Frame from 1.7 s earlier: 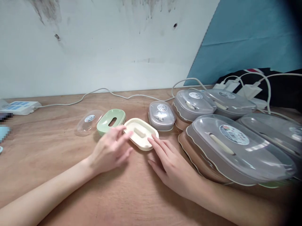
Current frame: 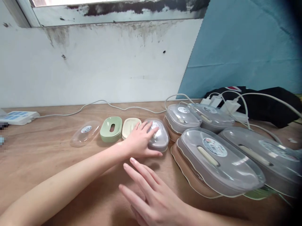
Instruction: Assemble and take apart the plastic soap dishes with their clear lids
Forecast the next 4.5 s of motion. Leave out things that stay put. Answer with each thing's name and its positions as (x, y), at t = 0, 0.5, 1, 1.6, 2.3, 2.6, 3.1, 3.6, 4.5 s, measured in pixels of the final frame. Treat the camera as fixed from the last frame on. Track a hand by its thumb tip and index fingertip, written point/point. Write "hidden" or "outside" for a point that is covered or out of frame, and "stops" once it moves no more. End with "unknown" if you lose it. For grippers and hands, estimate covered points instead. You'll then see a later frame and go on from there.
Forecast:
clear lid with sticker: (85, 133) (85, 133) (85, 133) (87, 133) (88, 134) (96, 131) (104, 132) (101, 133) hidden
clear lid with sticker: (157, 131) (138, 163) (138, 158) (102, 112) (88, 128) (96, 126) (103, 126) (99, 125) (99, 125)
gray soap dish tray: (158, 139) (136, 175) (138, 167) (131, 161) (131, 160) (131, 160) (131, 160) (132, 160) (122, 119)
left hand: (162, 157)/(159, 128) (140, 196)/(144, 161) (138, 185)/(143, 151) (109, 128)/(103, 111) (89, 141)/(89, 122) (102, 136)/(95, 121) (107, 140)/(100, 122) (121, 183)/(134, 149) (129, 127)/(118, 121)
right hand: (135, 198)/(121, 186) (144, 175)/(141, 148) (139, 175)/(155, 139) (140, 174)/(152, 137) (140, 173)/(147, 140) (140, 172)/(145, 141) (141, 176)/(141, 144) (141, 178)/(134, 157) (142, 182)/(137, 162)

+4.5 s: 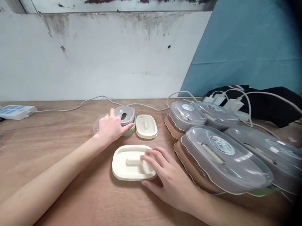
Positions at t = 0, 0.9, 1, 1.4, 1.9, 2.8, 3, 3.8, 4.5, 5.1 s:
cream soap dish base: (134, 163) (146, 132) (147, 126) (148, 124) stops
clear lid with sticker: (225, 151) (225, 151) (225, 151) (225, 151) (225, 151) (225, 151) (225, 151) (225, 151) (225, 151) (181, 165)
gray soap dish tray: (221, 163) (221, 163) (221, 163) (221, 163) (221, 163) (221, 163) (221, 163) (221, 163) (221, 163) (180, 177)
left hand: (133, 123)/(121, 118) (132, 123)/(128, 119) (132, 124)/(128, 120) (133, 128)/(127, 123) (131, 127)/(126, 122) (132, 131)/(125, 125) (132, 130)/(126, 123) (133, 127)/(127, 122) (131, 131)/(128, 121) (127, 136)/(131, 119)
right hand: (146, 179)/(140, 159) (147, 144)/(157, 126) (145, 135)/(158, 120) (144, 131)/(155, 123) (148, 134)/(150, 126) (133, 165)/(127, 148) (138, 178)/(128, 165) (137, 188)/(129, 173) (138, 187)/(129, 173) unknown

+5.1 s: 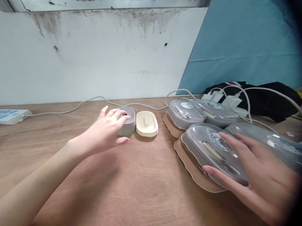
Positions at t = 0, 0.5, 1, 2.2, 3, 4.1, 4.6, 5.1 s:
clear lid with sticker: (182, 165) (151, 177) (103, 111) (108, 127) hidden (105, 133) stops
gray soap dish tray: (182, 177) (152, 189) (142, 170) (142, 168) (125, 116) (125, 109) (125, 113) (127, 111)
left hand: (126, 137)/(129, 120) (141, 206)/(158, 151) (109, 123)/(100, 106) (123, 141)/(117, 116) (128, 126)/(125, 109) (129, 118)/(132, 110) (126, 122)/(131, 116) (128, 122)/(133, 114)

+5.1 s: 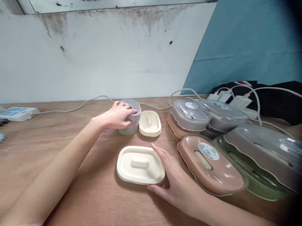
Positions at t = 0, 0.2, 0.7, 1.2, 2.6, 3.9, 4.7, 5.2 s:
cream soap dish base: (140, 164) (140, 165) (140, 165) (140, 164) (149, 178) (149, 118) stops
clear lid with sticker: (211, 158) (211, 158) (211, 158) (211, 158) (211, 158) hidden (150, 164) (92, 106)
pink soap dish tray: (208, 166) (208, 166) (208, 166) (208, 166) (208, 166) hidden (152, 172) (147, 163)
left hand: (130, 122)/(136, 113) (130, 122)/(136, 114) (128, 123)/(135, 117) (128, 125)/(133, 118) (130, 171)/(138, 154) (128, 170)/(136, 154) (144, 189)/(148, 145) (101, 114)/(85, 99)
right hand: (153, 181)/(151, 145) (153, 182)/(151, 145) (153, 182)/(151, 145) (153, 181)/(150, 145) (166, 205)/(165, 214) unknown

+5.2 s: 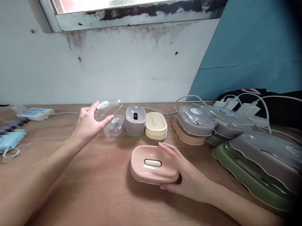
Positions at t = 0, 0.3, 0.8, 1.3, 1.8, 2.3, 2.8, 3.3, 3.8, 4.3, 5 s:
clear lid with sticker: (108, 109) (112, 119) (114, 122) (110, 119) stops
pink soap dish tray: (153, 164) (153, 164) (152, 165) (153, 167) (147, 150) (138, 106) (138, 110) (138, 110) (139, 111) (139, 109) (139, 112)
cream soap dish base: (152, 163) (153, 163) (151, 163) (153, 165) (145, 185) (148, 187) (151, 190) (152, 186) stops
left hand: (113, 117)/(99, 102) (119, 125)/(107, 114) (120, 130)/(112, 118) (140, 174)/(148, 138) (141, 169)/(151, 139) (144, 112)/(134, 109) (149, 116)/(132, 111) (142, 118)/(137, 114) (145, 121)/(141, 116) (143, 117)/(142, 116) (138, 125)/(140, 117)
right hand: (163, 182)/(158, 146) (163, 183)/(156, 148) (163, 186)/(157, 147) (165, 188)/(157, 147) (162, 187)/(168, 138) (167, 199)/(158, 184) (172, 206)/(151, 166) (170, 210)/(150, 162) stops

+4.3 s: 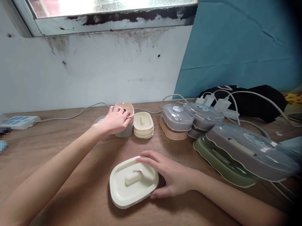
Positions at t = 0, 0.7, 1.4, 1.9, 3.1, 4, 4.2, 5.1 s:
cream soap dish base: (134, 180) (134, 180) (160, 112) (140, 118) stops
clear lid with sticker: (177, 114) (177, 114) (177, 114) (177, 114) (177, 114) (175, 113) (175, 111) (94, 117)
gray soap dish: (177, 121) (177, 121) (177, 121) (177, 121) (177, 121) (172, 121) (173, 118) (141, 167)
left hand: (130, 118)/(129, 117) (126, 125)/(128, 117) (124, 123)/(125, 115) (122, 123)/(125, 120) (122, 123)/(125, 120) (127, 122)/(130, 113) (127, 122)/(131, 114) (102, 133)/(92, 114)
right hand: (153, 202)/(135, 160) (153, 202)/(136, 161) (156, 127)/(168, 113) (138, 129)/(148, 121) (147, 125)/(144, 125) (164, 122)/(172, 113) (167, 120)/(174, 110) (151, 187)/(146, 143)

